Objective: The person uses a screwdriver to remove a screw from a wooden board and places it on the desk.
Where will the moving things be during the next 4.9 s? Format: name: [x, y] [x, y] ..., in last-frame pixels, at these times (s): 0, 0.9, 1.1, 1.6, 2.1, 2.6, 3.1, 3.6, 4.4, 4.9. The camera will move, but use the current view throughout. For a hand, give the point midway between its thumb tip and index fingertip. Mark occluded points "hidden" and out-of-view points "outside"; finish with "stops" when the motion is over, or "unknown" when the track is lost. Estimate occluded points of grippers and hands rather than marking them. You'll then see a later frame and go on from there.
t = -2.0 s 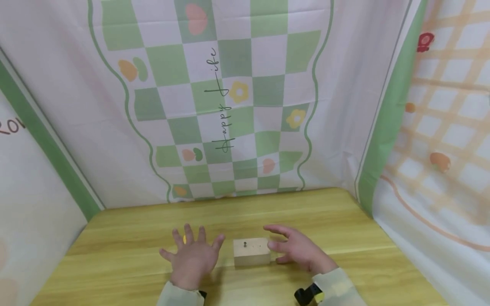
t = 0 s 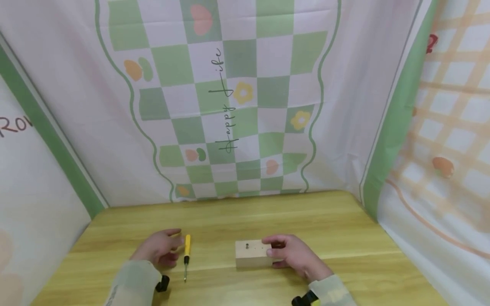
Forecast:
yellow-handled screwdriver: [187, 255] [187, 260] [187, 261] [194, 247] [203, 226] [228, 232] [237, 234] [244, 237] stops
left hand: [192, 235] [200, 249] [202, 246] [198, 229] [207, 212] [233, 217] [246, 219] [259, 222] stops

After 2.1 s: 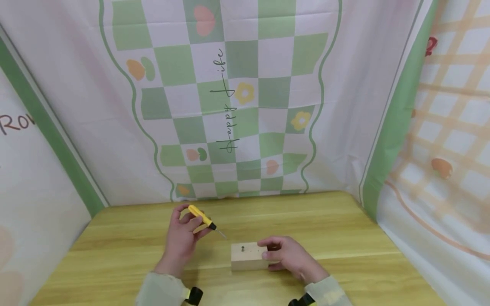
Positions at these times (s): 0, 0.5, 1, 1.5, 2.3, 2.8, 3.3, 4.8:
yellow-handled screwdriver: [207, 221] [231, 227] [239, 228] [246, 230] [247, 230] [248, 231] [248, 233] [245, 236]
left hand: [208, 211] [234, 216] [247, 218] [259, 221] stops

